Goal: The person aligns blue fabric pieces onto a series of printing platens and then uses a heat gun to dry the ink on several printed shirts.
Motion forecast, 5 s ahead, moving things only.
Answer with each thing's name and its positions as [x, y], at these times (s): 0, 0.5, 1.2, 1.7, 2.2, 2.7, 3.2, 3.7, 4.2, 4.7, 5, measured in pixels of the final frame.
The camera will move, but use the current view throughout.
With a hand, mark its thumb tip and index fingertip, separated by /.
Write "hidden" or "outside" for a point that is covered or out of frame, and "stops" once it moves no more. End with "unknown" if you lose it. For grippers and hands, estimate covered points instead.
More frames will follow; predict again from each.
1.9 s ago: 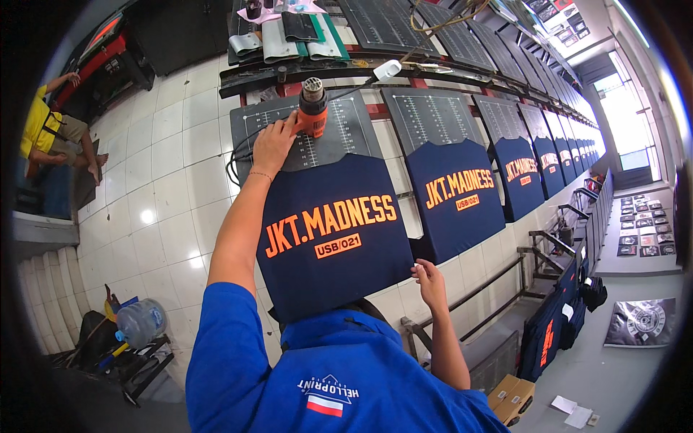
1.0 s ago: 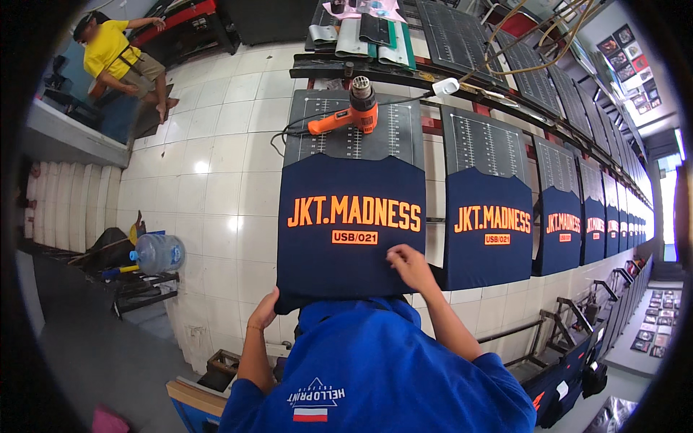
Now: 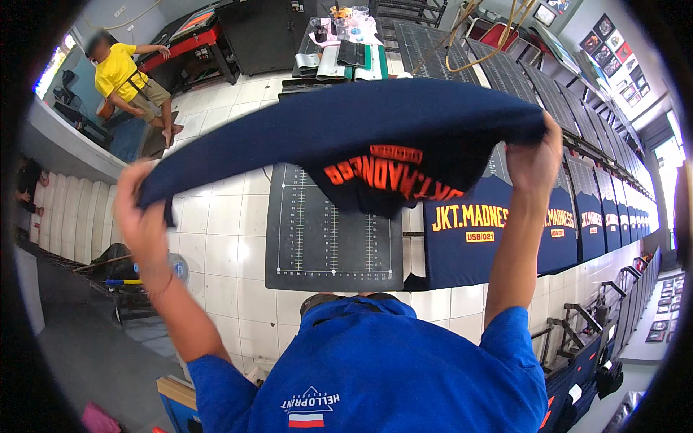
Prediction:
navy printed shirt panel: [363, 135] [337, 252] [338, 237] [338, 249] [339, 245] [336, 236] stops
navy printed shirt panel: [472, 231] [472, 231] [472, 231] [472, 231] [472, 231] [472, 231] [472, 231] [472, 231] [472, 231] [456, 231] [492, 231]
left hand: [156, 194]/[146, 164] [252, 336]/[242, 334] [259, 279]/[260, 283] [266, 283]/[259, 280] [299, 195]/[294, 194] [293, 181]/[290, 181] [315, 192]/[310, 183] [318, 217]/[317, 195] [398, 204]/[386, 180] [403, 288]/[407, 290] [485, 303]/[480, 292]
right hand: [547, 114]/[536, 106] [431, 301]/[433, 312] [409, 283]/[408, 280] [406, 284]/[411, 282] [378, 211]/[386, 208] [380, 183]/[387, 180] [373, 186]/[382, 179] [330, 214]/[340, 191] [482, 242]/[494, 235] [499, 270]/[494, 267] [474, 300]/[465, 298]

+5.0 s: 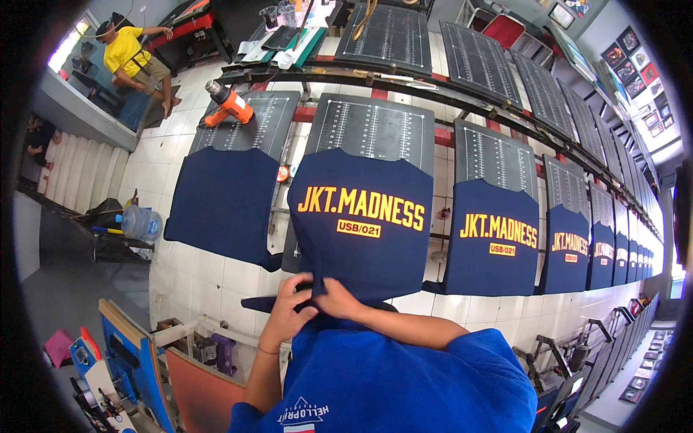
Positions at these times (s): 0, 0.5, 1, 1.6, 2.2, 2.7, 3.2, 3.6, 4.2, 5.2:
navy printed shirt panel: [360, 222] [380, 58] [363, 215] [358, 226] [361, 232] [360, 232] [356, 226] stops
navy printed shirt panel: [494, 236] [494, 236] [494, 236] [494, 236] [494, 236] [494, 236] [494, 236] [494, 236] [494, 236] [523, 245]
left hand: [318, 304]/[317, 290] [210, 125]/[207, 97] [289, 301]/[286, 273] [273, 258]/[279, 260] [304, 201]/[287, 187] [321, 174]/[315, 174] [325, 163]/[318, 163] [338, 170]/[330, 165] [391, 193]/[378, 169] [489, 275]/[476, 275]
right hand: [306, 296]/[310, 293] [576, 37]/[562, 30] [450, 263]/[444, 256] [423, 296]/[423, 288] [423, 221]/[438, 217] [421, 195]/[429, 195] [417, 180]/[422, 180] [418, 181]/[424, 176] [462, 218]/[481, 211] [549, 205]/[543, 206]

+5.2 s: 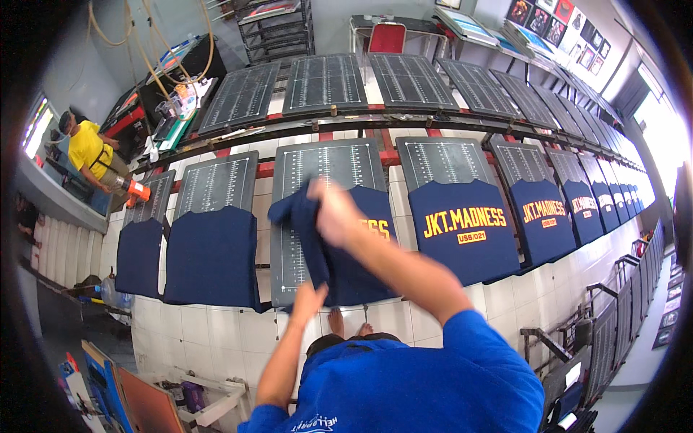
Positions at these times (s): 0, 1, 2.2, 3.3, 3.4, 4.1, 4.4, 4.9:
navy printed shirt panel: [463, 231] [463, 231] [463, 231] [463, 231] [463, 231] [467, 230] [474, 234] [517, 155]
left hand: [324, 284]/[316, 287] [277, 294]/[274, 286] [303, 212]/[299, 204] [298, 218]/[288, 202] [284, 217]/[271, 206] [429, 253]/[417, 241] [428, 301]/[434, 307] [447, 186]/[444, 173]
right hand: [313, 189]/[310, 192] [412, 285]/[409, 278] [381, 210]/[386, 201] [345, 231]/[356, 210] [319, 227]/[332, 206] [472, 238]/[472, 239] [454, 313]/[447, 307] [554, 100]/[552, 101]

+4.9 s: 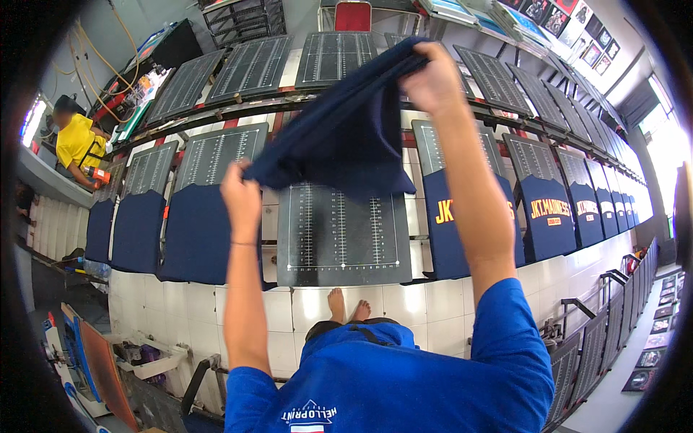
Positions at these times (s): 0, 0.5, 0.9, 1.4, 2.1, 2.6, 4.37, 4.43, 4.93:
navy printed shirt panel: [341, 130] [341, 235] [353, 219] [348, 233] [349, 236] [341, 229] [348, 230] stops
navy printed shirt panel: [455, 222] [455, 222] [455, 222] [455, 222] [455, 222] [455, 222] [461, 230] [468, 227] [552, 128]
left hand: [248, 177]/[247, 163] [294, 341]/[299, 327] [282, 243]/[275, 242] [270, 276]/[265, 273] [302, 199]/[290, 193] [293, 187]/[289, 186] [433, 286]/[432, 289] [449, 290]/[444, 286] [473, 169]/[471, 158]
right hand: [418, 42]/[409, 43] [442, 243]/[432, 234] [420, 256]/[418, 258] [418, 274]/[419, 270] [392, 198]/[407, 195] [387, 184]/[393, 184] [439, 306]/[435, 296] [445, 301]/[439, 293] [591, 104]/[585, 99]

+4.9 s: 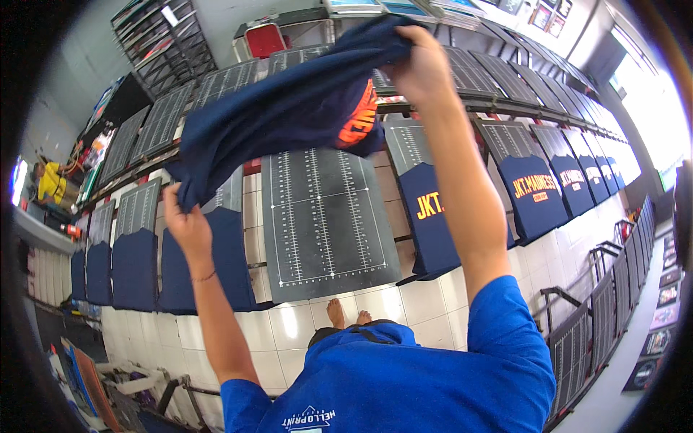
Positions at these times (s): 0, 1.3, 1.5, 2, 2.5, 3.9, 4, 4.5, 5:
navy printed shirt panel: [287, 108] [330, 242] [332, 248] [336, 249] [330, 242] stops
navy printed shirt panel: [435, 216] [435, 216] [435, 216] [435, 216] [435, 216] [448, 220] [452, 219] [487, 128] [489, 192]
left hand: [198, 202]/[192, 192] [267, 294]/[269, 292] [270, 301]/[269, 298] [285, 216]/[276, 214] [282, 199]/[279, 200] [403, 268]/[406, 273] [415, 283]/[418, 287] [426, 182]/[419, 175] [469, 283]/[469, 261]
right hand: [398, 30]/[384, 28] [405, 264]/[404, 263] [409, 267]/[409, 268] [373, 202]/[387, 194] [369, 184]/[375, 185] [452, 274]/[446, 277] [450, 294]/[443, 294] [516, 66]/[513, 67] [533, 187]/[523, 185]

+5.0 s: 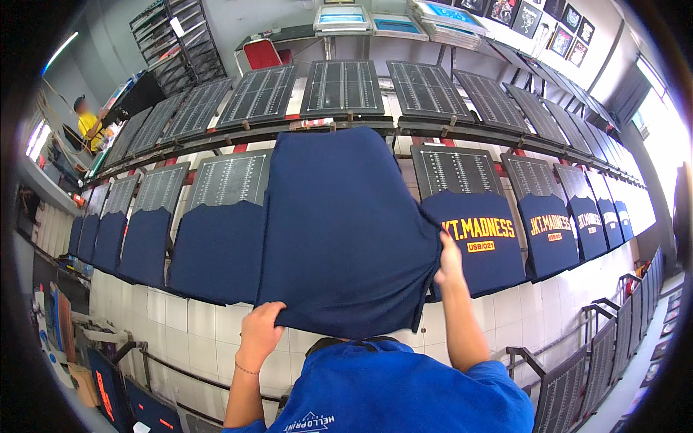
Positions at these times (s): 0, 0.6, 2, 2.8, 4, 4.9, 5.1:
navy printed shirt panel: [344, 231] [346, 239] [348, 250] [347, 245] [351, 249] stops
navy printed shirt panel: [476, 240] [476, 240] [476, 240] [476, 240] [476, 240] [473, 245] [494, 139]
left hand: [279, 322]/[281, 300] [275, 275]/[273, 278] [305, 211]/[300, 210] [313, 211]/[307, 205] [334, 215]/[326, 203] [470, 270]/[456, 262] [454, 179]/[446, 175]
right hand: [443, 231]/[430, 226] [411, 279]/[410, 277] [388, 211]/[393, 212] [386, 207]/[392, 203] [432, 283]/[429, 287] [482, 205]/[477, 209] [560, 83]/[555, 81]

